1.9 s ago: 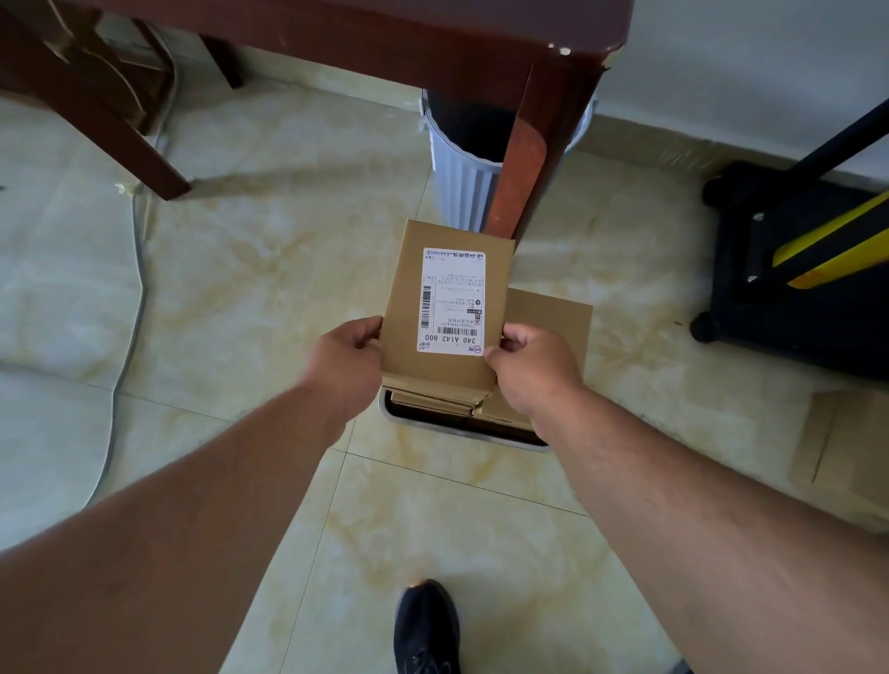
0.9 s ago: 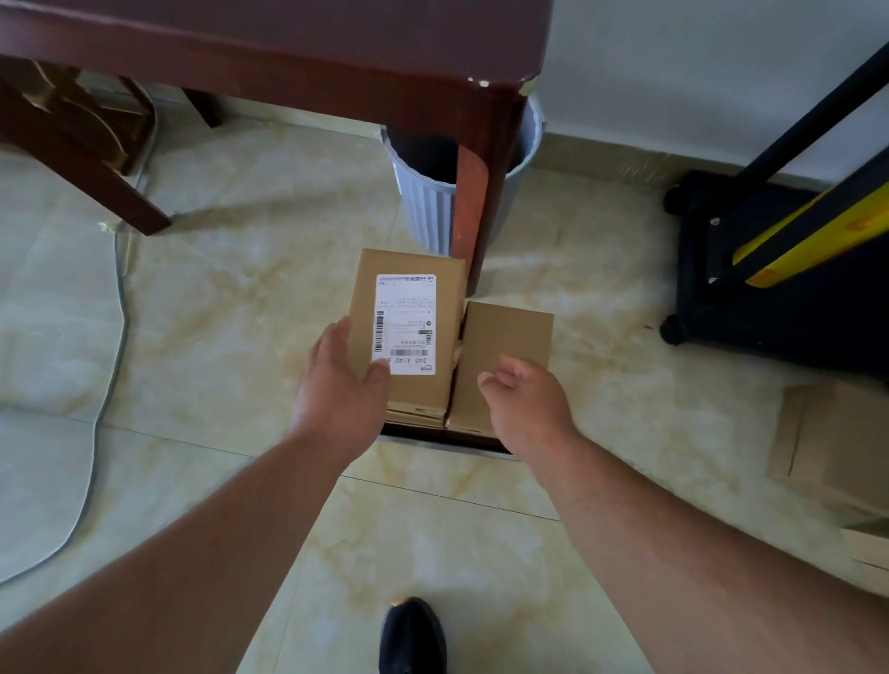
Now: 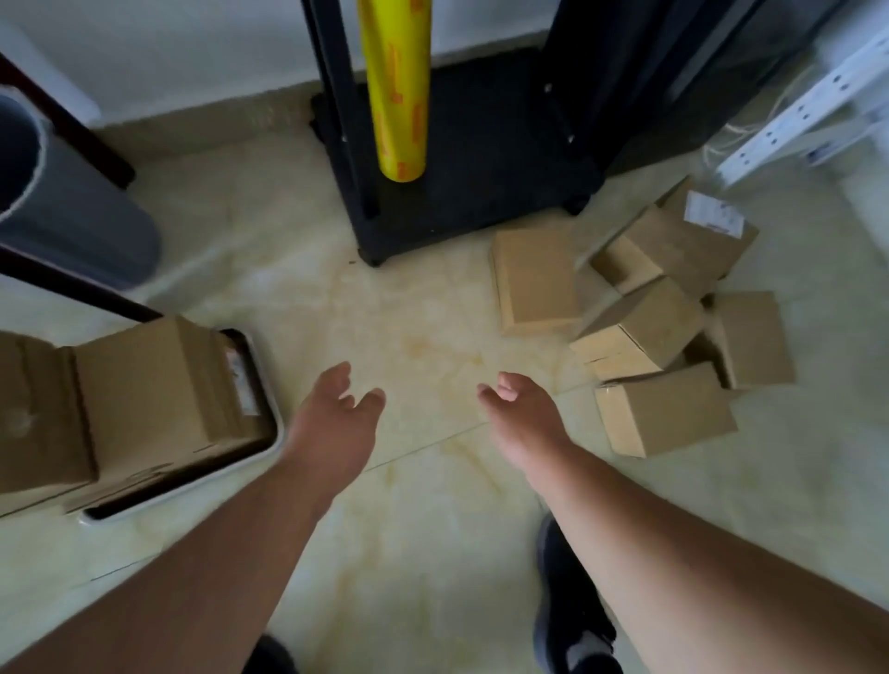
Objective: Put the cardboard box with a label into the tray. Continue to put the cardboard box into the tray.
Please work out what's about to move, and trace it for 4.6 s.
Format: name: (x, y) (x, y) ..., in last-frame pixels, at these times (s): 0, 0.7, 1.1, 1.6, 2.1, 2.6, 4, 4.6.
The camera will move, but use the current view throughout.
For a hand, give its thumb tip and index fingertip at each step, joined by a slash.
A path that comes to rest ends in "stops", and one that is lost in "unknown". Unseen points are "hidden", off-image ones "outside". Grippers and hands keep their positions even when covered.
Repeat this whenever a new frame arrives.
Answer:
plain brown cardboard box: (536, 278) (536, 278) (536, 278) (536, 278) (532, 281) (476, 281) (163, 344) (119, 388)
left hand: (376, 384)/(347, 356) (517, 358)/(484, 338) (521, 331)/(490, 321) (522, 309)/(494, 306) (519, 310)/(506, 298) (461, 320)/(450, 316) (116, 437)/(122, 419) (93, 476)/(90, 461)
right hand: (483, 383)/(500, 374) (614, 362)/(623, 360) (596, 328)/(605, 328) (574, 313)/(577, 314) (572, 315)/(567, 317) (529, 298)/(534, 300) (217, 367)/(235, 379) (177, 414)/(194, 413)

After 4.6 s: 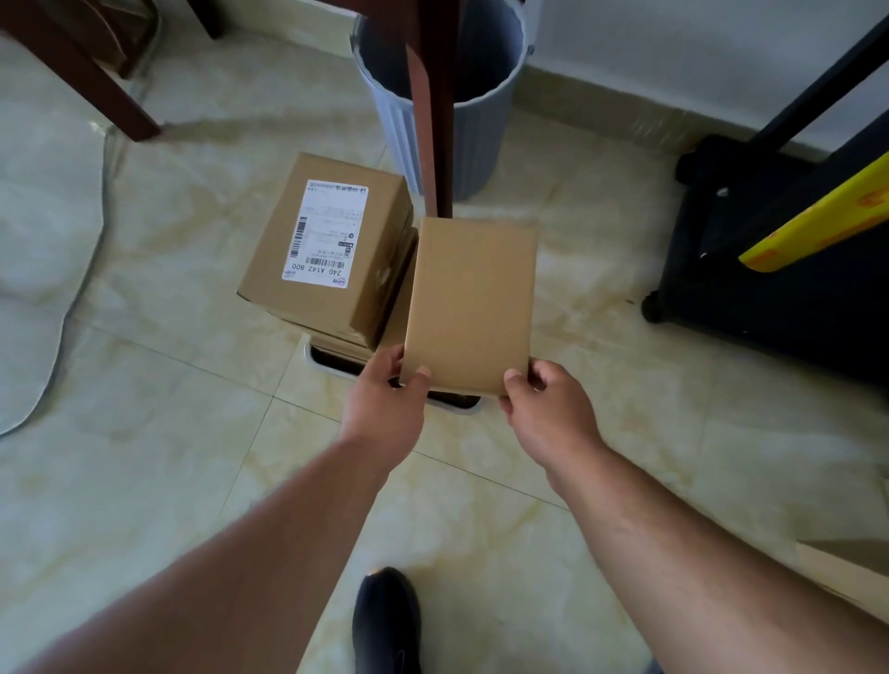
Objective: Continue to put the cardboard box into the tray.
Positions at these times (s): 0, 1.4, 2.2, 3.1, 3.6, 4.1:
plain brown cardboard box: (472, 306) (445, 280) (446, 284) stops
left hand: (419, 366)/(415, 347) (423, 332)/(405, 353) (413, 342)/(410, 370) (753, 511)/(685, 481) outside/(830, 601) outside/(854, 671)
right hand: (510, 366)/(504, 366) (481, 344)/(470, 354) (475, 349)/(476, 350) (829, 555)/(846, 593) outside outside

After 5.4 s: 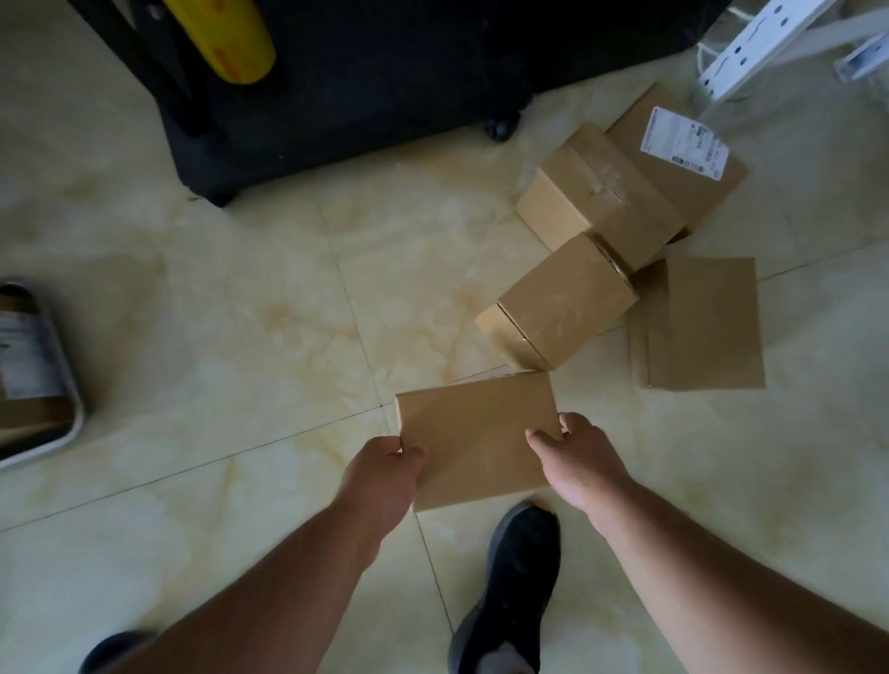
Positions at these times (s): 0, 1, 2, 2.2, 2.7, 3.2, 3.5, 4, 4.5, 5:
brown cardboard box with side label: (478, 439) (210, 438) (121, 353) (58, 352) outside outside outside outside outside outside
left hand: (415, 441)/(422, 455) (103, 473)/(71, 470) outside outside outside outside unknown
right hand: (532, 422)/(560, 410) (225, 375)/(247, 383) (68, 395)/(111, 336) outside/(36, 336) outside unknown

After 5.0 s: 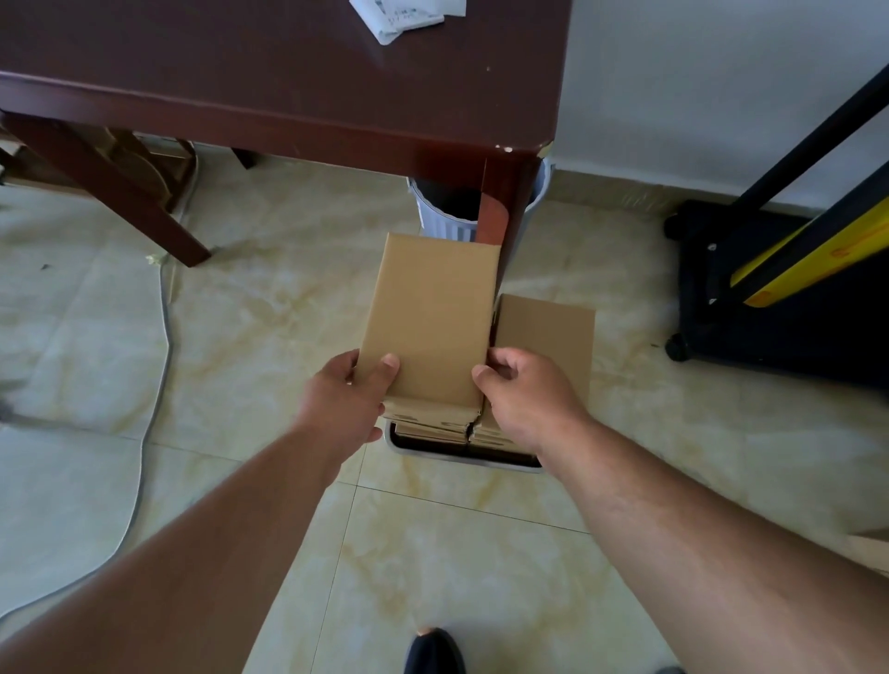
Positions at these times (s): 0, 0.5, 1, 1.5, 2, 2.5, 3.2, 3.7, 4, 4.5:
taped brown cardboard box: outside outside outside outside outside outside outside outside (882, 566) (802, 491)
left hand: (387, 349)/(369, 346) (423, 459)/(405, 464) (723, 509)/(651, 486) outside outside outside outside outside outside outside
right hand: (478, 362)/(479, 354) (560, 395)/(557, 391) (776, 517)/(765, 508) outside outside outside outside outside outside outside

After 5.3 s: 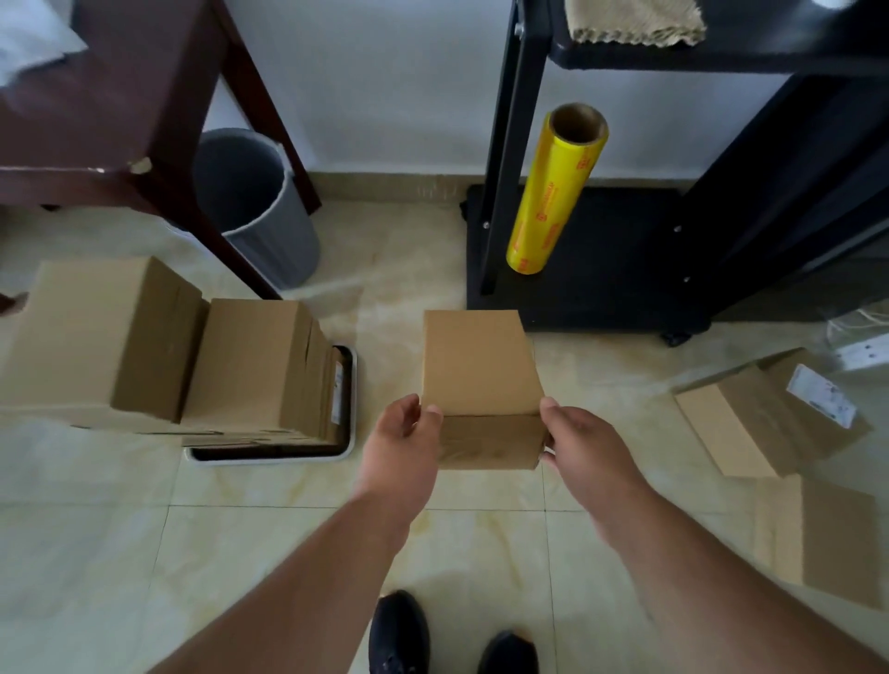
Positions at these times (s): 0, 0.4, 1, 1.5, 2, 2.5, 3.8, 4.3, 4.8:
taped brown cardboard box: (481, 386) (449, 360) (300, 355) (257, 351) (248, 346) (236, 338) (212, 338) (212, 338) hidden
left hand: (429, 400)/(420, 390) (389, 409)/(392, 389) (202, 412)/(211, 391) (168, 418)/(163, 397) (183, 418)/(179, 426) (171, 407)/(190, 422) (289, 474)/(293, 477) (522, 502)/(490, 492) (723, 519)/(664, 498)
right hand: (547, 394)/(528, 425) (515, 390)/(502, 394) (342, 399)/(342, 385) (283, 401)/(292, 385) (265, 405)/(273, 387) (247, 398)/(261, 377) (352, 455)/(374, 440) (608, 514)/(611, 500) (846, 557)/(830, 544)

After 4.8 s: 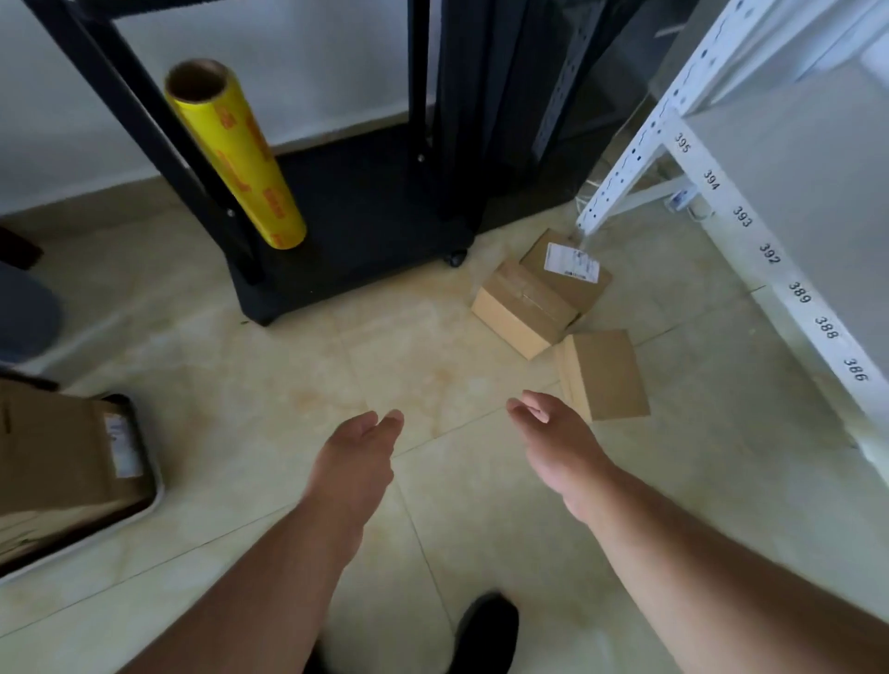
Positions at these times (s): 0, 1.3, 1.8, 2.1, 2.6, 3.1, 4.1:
brown cardboard box with taped seam: (524, 307) (524, 307) (513, 316) (511, 314) (476, 304) (416, 329) (275, 346)
left hand: (399, 411)/(380, 412) (529, 330)/(502, 347) (553, 322)/(527, 336) (544, 326)/(535, 325) (502, 322)/(481, 295) (396, 325)/(359, 338) (196, 376)/(191, 378)
right hand: (512, 396)/(523, 388) (576, 312)/(587, 308) (562, 307)/(566, 313) (560, 313)/(559, 315) (490, 306)/(508, 300) (440, 295)/(449, 307) (278, 349)/(258, 350)

